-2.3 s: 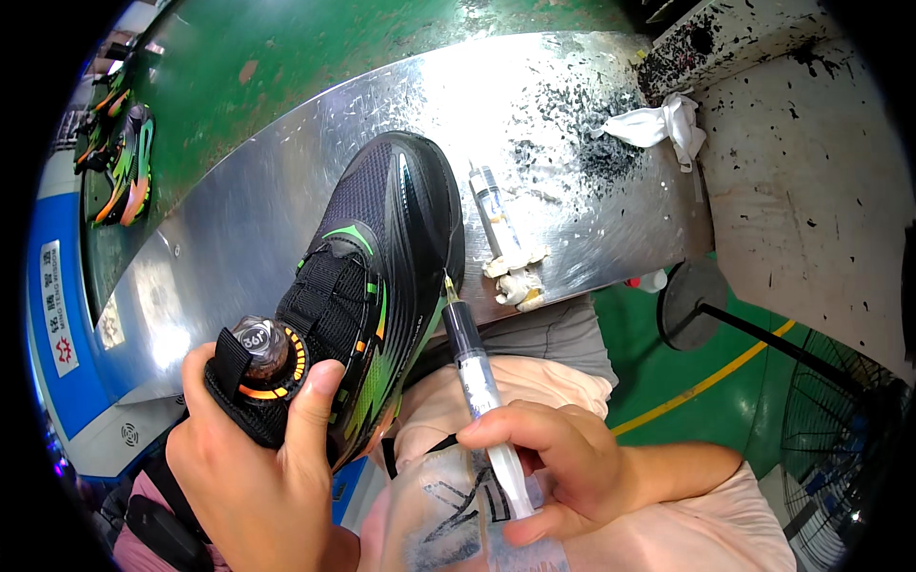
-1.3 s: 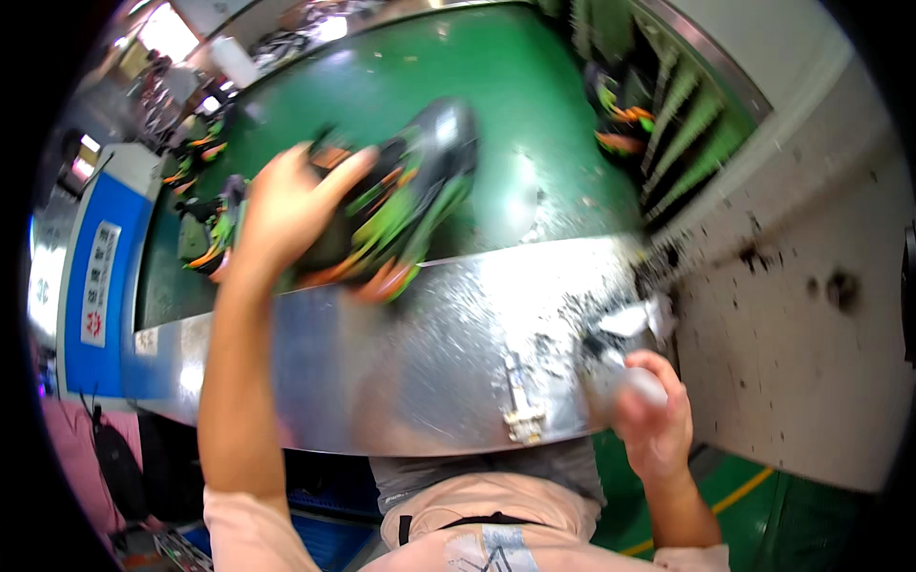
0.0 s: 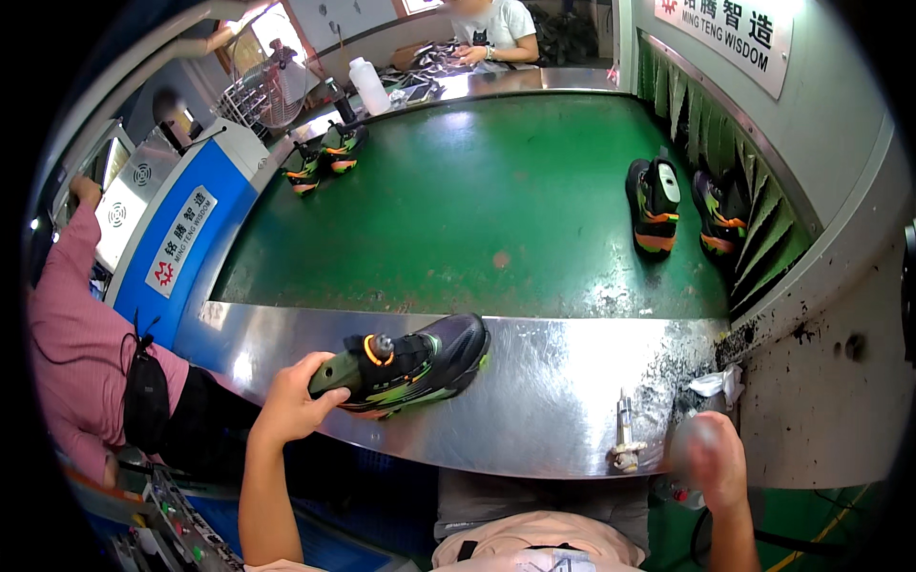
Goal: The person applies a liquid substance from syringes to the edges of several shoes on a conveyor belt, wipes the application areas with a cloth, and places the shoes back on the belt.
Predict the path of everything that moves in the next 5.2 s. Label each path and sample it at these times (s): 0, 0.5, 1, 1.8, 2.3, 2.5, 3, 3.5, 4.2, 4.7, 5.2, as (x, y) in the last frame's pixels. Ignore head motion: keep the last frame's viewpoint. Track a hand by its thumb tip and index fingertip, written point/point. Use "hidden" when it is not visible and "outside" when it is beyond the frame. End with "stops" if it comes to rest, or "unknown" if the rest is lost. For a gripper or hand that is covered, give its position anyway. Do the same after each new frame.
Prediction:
syringe with black liquid: (690, 436) (696, 443) (694, 429) (671, 436) stops
left hand: (340, 395)/(327, 353) (362, 448)/(296, 340) (405, 399)/(396, 334) (506, 536)/(505, 529) outside outside (519, 551)/(516, 543) outside outside (525, 529)/(532, 492) (358, 406)/(338, 297)
right hand: (713, 436)/(698, 418) (711, 454)/(691, 431) (715, 447)/(696, 425) (566, 529)/(556, 505) outside/(572, 560) outside/(580, 562) (546, 555)/(560, 527) (559, 500)/outside (659, 461)/(599, 475) (659, 469)/(639, 465) (662, 489)/(664, 444)

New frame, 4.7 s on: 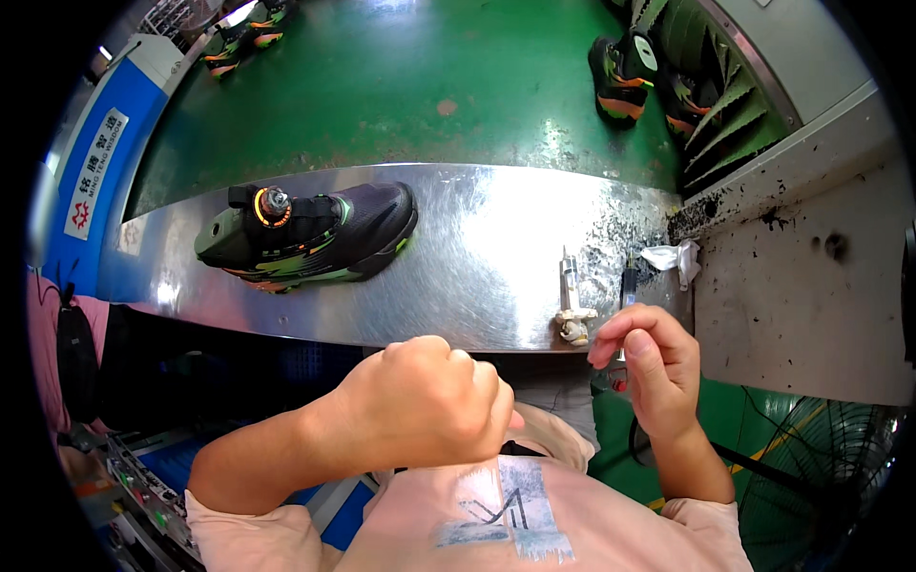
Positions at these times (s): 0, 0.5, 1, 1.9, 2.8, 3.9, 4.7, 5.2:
black sneaker with green and orange accents: (311, 236) (311, 236) (335, 241) (335, 335) (344, 342) (345, 345) (399, 284) (424, 271)
syringe with black liquid: (628, 290) (628, 290) (635, 302) (295, 265) (304, 286) (458, 332) (558, 275) (579, 251)
left hand: (469, 419)/(472, 370) (254, 277)/(234, 153) (288, 277)/(280, 223) (326, 383)/(334, 362) (333, 394)/(342, 372) (311, 385)/(313, 368) (321, 327)/(314, 252) (362, 349)/(311, 263)
right hand: (630, 337)/(603, 332) (617, 372)/(618, 319) (638, 349)/(638, 305) (350, 114)/(315, 245) (289, 207)/(354, 288) (598, 337)/(527, 354) (671, 287)/(566, 311) (664, 292)/(562, 296)

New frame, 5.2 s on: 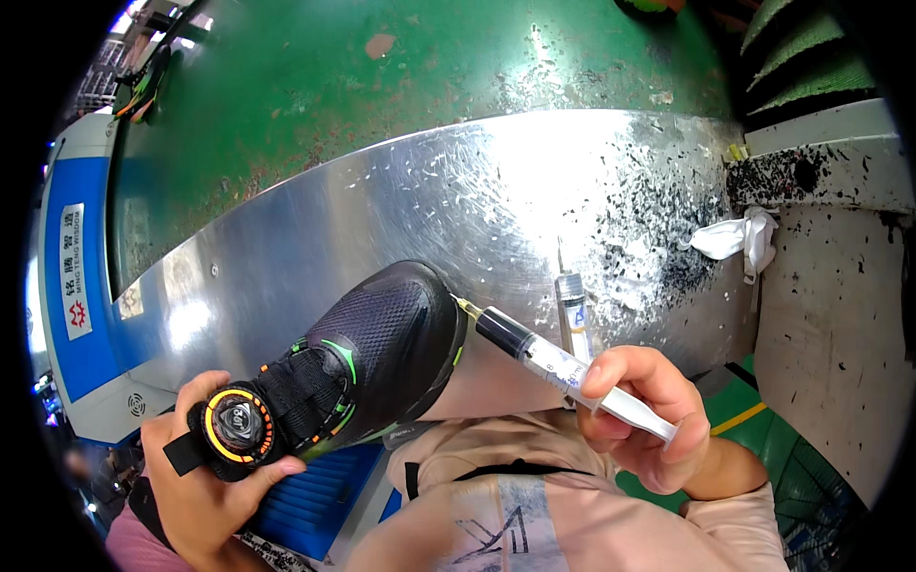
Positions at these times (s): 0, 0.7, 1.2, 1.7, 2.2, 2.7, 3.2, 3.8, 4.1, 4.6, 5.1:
black sneaker with green and orange accents: (336, 365) (371, 375) (375, 401) (376, 408) (326, 409) (314, 410) (321, 423) (321, 414) (324, 412) (313, 405) (311, 406)
syringe with black liquid: (558, 368) (544, 384) (511, 449) (484, 498) (676, 438) (692, 291) stops
clear syringe with tape-wrapped plunger: (575, 317) (575, 317) (575, 317) (575, 317) (575, 317) (575, 317) (593, 387) (632, 388) (608, 448) (292, 425) (321, 450)
left hand: (302, 471)/(217, 388) (329, 474)/(262, 412) (351, 472)/(300, 429) (361, 460)/(309, 438) (273, 430)/(234, 386) (225, 506)/(110, 420) (313, 472)/(319, 443) (362, 498)/(369, 483) (374, 505)/(380, 491) (371, 510)/(377, 490) (367, 509)/(374, 492)
right hand: (722, 429)/(555, 362) (665, 496)/(545, 374) (567, 565)/(516, 427) outside/(484, 486) (595, 556)/(629, 451) (665, 400)/(667, 337) (576, 459)/(582, 392) (611, 446)/(639, 372) (631, 504)/(628, 407) outside/(278, 410) outside/(363, 421)

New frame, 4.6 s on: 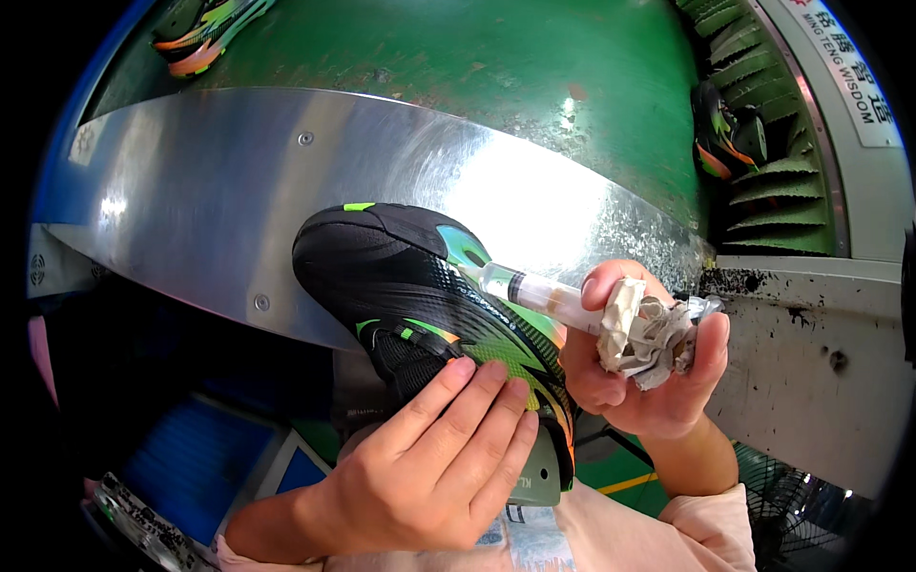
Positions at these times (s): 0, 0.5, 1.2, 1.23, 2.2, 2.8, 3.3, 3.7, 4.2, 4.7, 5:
black sneaker with green and orange accents: (437, 329) (429, 330) (459, 357) (456, 357) (440, 357) (428, 336) (424, 328) (425, 322) (452, 334) (459, 337) (455, 331)
clear syringe with tape-wrapped plunger: (580, 309) (571, 343) (622, 407) (623, 408) (626, 378) (547, 340) (540, 365) (524, 386) (618, 380) (620, 384) (620, 395)
left hand: (496, 450)/(518, 421) (487, 451)/(511, 425) (464, 450)/(480, 435) (463, 450)/(479, 434) (447, 468)/(469, 449) (452, 464)/(479, 447) (464, 467)/(482, 451) (475, 461)/(493, 445) (473, 457)/(482, 439) (476, 448)/(505, 429) (483, 444)/(508, 425)
right hand: (771, 322)/(564, 293) (730, 401)/(568, 333) (726, 442)/(607, 400) (726, 442)/(609, 402) (711, 250)/(606, 362) (544, 266)/(536, 283) (531, 269)/(542, 247) (558, 336)/(569, 262) (813, 326)/(611, 351) (828, 380)/(619, 353) (813, 385)/(627, 370)

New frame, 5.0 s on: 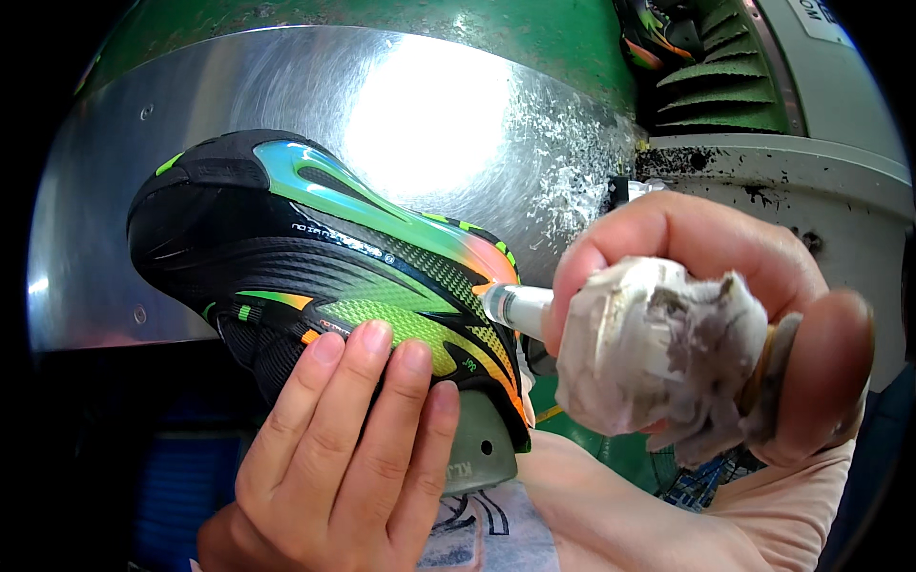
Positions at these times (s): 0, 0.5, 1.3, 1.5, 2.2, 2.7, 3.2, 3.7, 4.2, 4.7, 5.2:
black sneaker with green and orange accents: (332, 279) (369, 287) (521, 203) (536, 207) (337, 264) (345, 250) (311, 274) (370, 246) (330, 262) (352, 226) outside
clear syringe with tape-wrapped plunger: (601, 332) (630, 345) (641, 282) (628, 296) (636, 259) (570, 289) (610, 190) (587, 233) (571, 239) (580, 243) (569, 237)
left hand: (412, 428)/(439, 393) (426, 420)/(440, 372) (506, 195)/(532, 48) (513, 164)/(546, 40) (306, 391)/(307, 419) (325, 387)/(329, 421) (280, 403)/(281, 428) (349, 377)/(343, 382) (274, 393)/(257, 299) (290, 322)/(252, 242) outside

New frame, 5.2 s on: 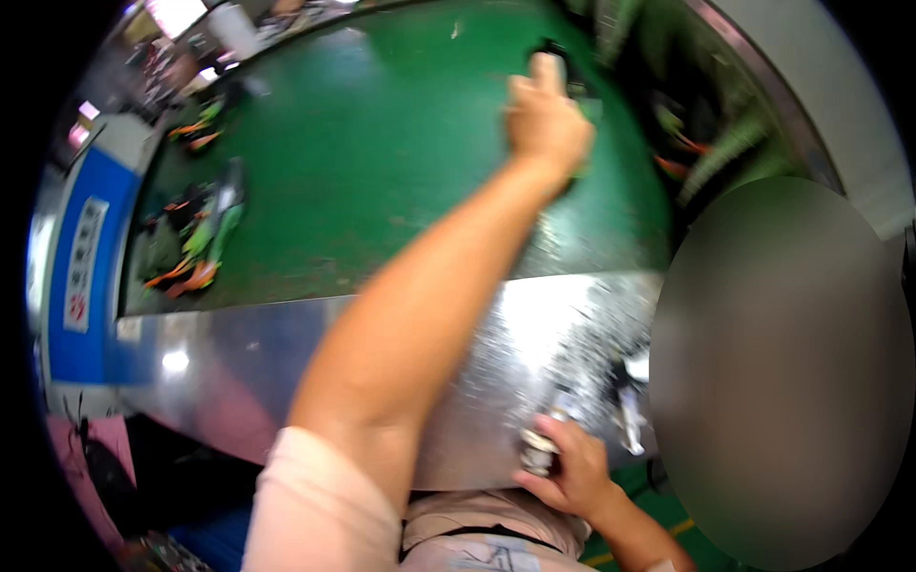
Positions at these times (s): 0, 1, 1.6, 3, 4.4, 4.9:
black sneaker with green and orange accents: (561, 100) (579, 125) (579, 125) (579, 125) (417, 325) (430, 320)
black sneaker with green and orange accents: (200, 240) (259, 365) (326, 404) (328, 408) (235, 369) (228, 370)
clear syringe with tape-wrapped plunger: (550, 433) (545, 443) (534, 448) (607, 324) (628, 246) (649, 351)
left hand: (578, 116)/(552, 63) (206, 400)/(167, 379) (306, 442)/(322, 398) (317, 443)/(290, 390) (215, 342)/(198, 331) (196, 371)/(162, 327)
right hand: (508, 478)/(534, 420) (512, 493)/(530, 440) (508, 493)/(522, 444) (531, 370)/(593, 296) (545, 287)/(576, 246) (540, 392)/(588, 284)

